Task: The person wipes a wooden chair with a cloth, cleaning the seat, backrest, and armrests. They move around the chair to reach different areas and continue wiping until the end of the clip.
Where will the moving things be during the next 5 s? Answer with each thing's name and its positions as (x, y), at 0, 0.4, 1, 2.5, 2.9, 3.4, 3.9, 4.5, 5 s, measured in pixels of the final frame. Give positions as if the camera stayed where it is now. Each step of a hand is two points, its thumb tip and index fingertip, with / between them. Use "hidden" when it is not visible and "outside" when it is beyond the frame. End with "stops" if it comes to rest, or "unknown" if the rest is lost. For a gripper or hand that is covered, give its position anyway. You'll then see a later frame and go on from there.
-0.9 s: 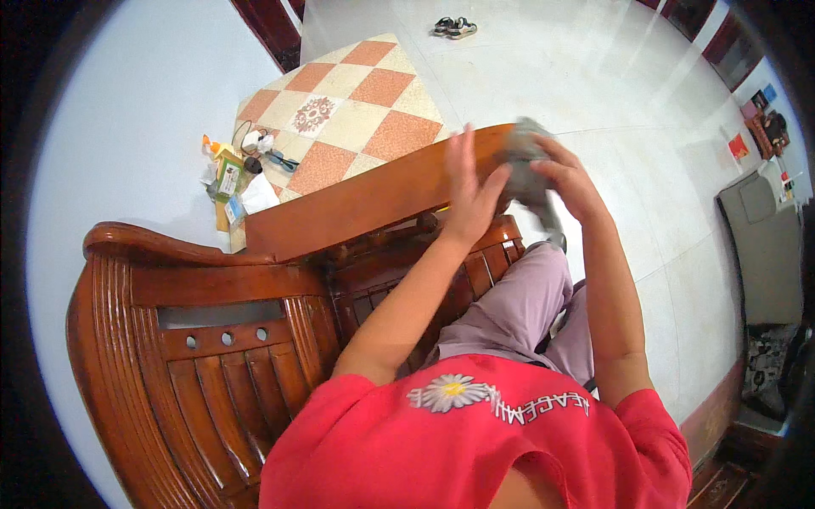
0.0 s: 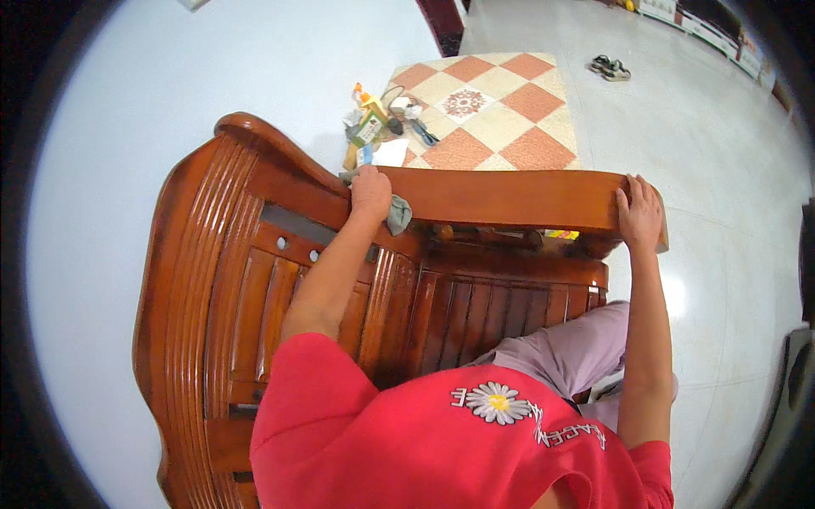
grey-green cleaning cloth: (390, 207) (555, 179) (649, 223) (423, 164) (304, 170) (231, 135) (373, 208) (514, 152) (553, 133)
left hand: (381, 185)/(379, 180) (579, 193)/(582, 174) (664, 219)/(662, 200) (400, 145)/(405, 139) (332, 181)/(321, 174) (222, 154)/(222, 144) (374, 221)/(374, 217) (522, 169)/(520, 138) (569, 136)/(553, 113)
right hand: (620, 188)/(632, 174) (637, 186)/(644, 173) (660, 321)/(652, 319) (649, 317)/(643, 315) (650, 317)/(647, 317) (657, 325)/(652, 322) (648, 324)/(644, 321) (597, 205)/(609, 180) (596, 208)/(608, 179)

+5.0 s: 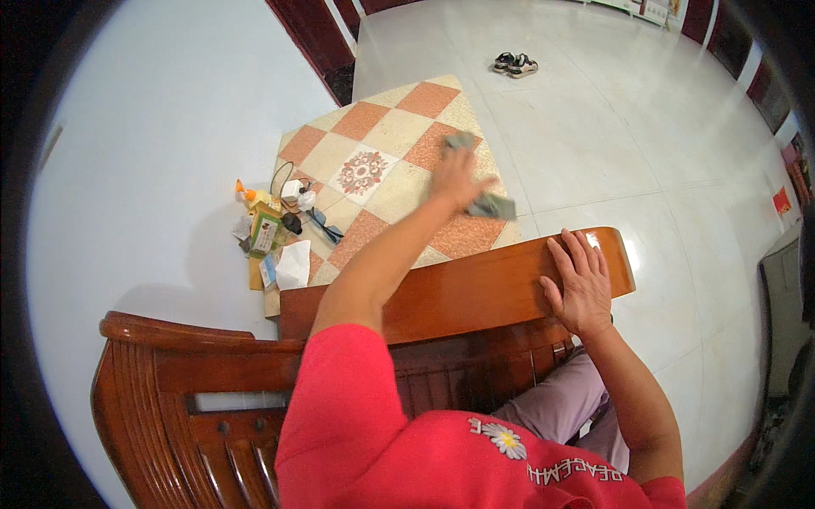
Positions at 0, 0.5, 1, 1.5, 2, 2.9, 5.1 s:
grey-green cleaning cloth: (474, 178) (410, 146) (384, 122) (421, 155) (475, 149) (472, 122) (319, 212)
left hand: (494, 179)/(469, 151) (436, 142)/(409, 137) (393, 115)/(372, 112) (426, 150)/(410, 134) (492, 162)/(473, 135) (471, 116)/(469, 115) (324, 220)/(307, 212)
right hand: (547, 279)/(556, 239) (547, 280)/(555, 240) (541, 291)/(550, 242) (543, 287)/(552, 238) (535, 278)/(543, 233) (536, 283)/(546, 237) (530, 277)/(535, 235)

